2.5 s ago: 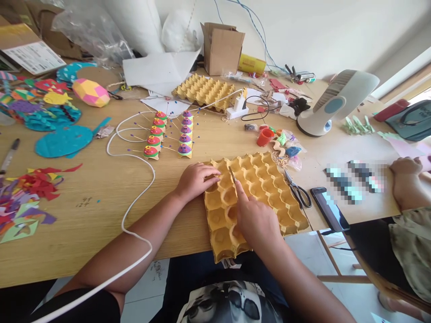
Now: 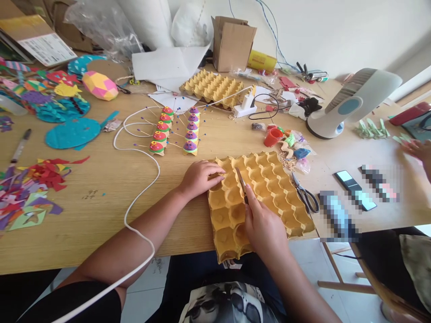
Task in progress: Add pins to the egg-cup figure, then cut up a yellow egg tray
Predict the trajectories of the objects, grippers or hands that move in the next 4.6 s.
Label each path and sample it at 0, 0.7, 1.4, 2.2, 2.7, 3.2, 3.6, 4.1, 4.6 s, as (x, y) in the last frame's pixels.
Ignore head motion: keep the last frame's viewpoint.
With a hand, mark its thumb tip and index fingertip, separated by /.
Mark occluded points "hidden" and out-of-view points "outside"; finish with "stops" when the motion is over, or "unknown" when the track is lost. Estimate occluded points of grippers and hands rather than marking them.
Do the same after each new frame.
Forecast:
right hand: (250, 209)/(247, 186) (248, 208)/(246, 185) (245, 202)/(243, 179) (247, 202)/(244, 180) (244, 196)/(242, 176) (243, 199)/(242, 179) (243, 197)/(242, 177) (244, 200)/(243, 179) (253, 218)/(244, 191)

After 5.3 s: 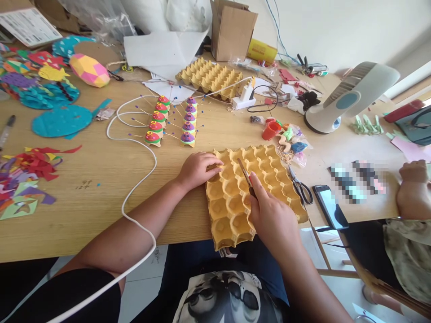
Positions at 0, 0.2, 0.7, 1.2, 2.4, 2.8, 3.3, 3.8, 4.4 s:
right hand: (253, 198)/(251, 176) (249, 197)/(246, 176) (248, 200)/(245, 179) (245, 196)/(243, 175) (244, 199)/(239, 174) stops

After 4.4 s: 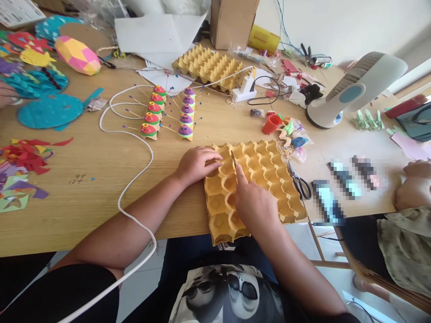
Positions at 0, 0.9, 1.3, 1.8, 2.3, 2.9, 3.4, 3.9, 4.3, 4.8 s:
right hand: (242, 192)/(239, 167) (251, 196)/(248, 174) (248, 193)/(246, 172) (247, 192)/(246, 171) (243, 191)/(241, 169) (243, 190)/(241, 167) (243, 187)/(241, 164) (243, 186)/(241, 165) (243, 188)/(241, 165) (248, 198)/(243, 173)

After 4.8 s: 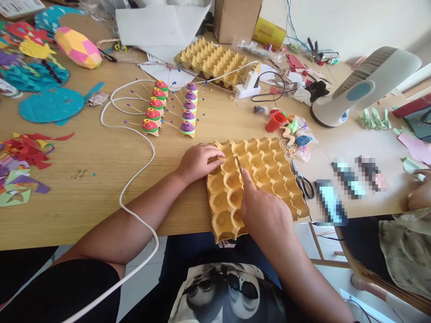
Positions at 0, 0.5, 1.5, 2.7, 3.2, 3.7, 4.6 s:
right hand: (250, 197)/(246, 171) (252, 198)/(247, 172) (247, 188)/(246, 166) (244, 189)/(242, 163) (245, 187)/(242, 161) (245, 188)/(241, 161) (244, 193)/(243, 168)

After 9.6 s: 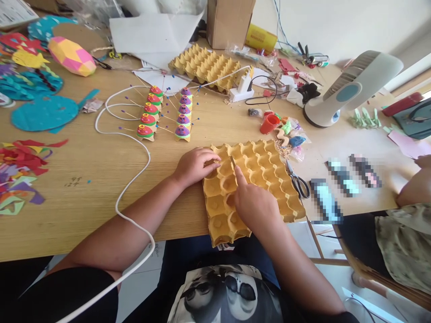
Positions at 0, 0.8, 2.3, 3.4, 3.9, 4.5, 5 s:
right hand: (240, 192)/(238, 168) (247, 193)/(242, 172) (246, 182)/(239, 164) (245, 186)/(241, 165) (246, 187)/(241, 165) (247, 173)/(241, 154) (238, 170)/(234, 152)

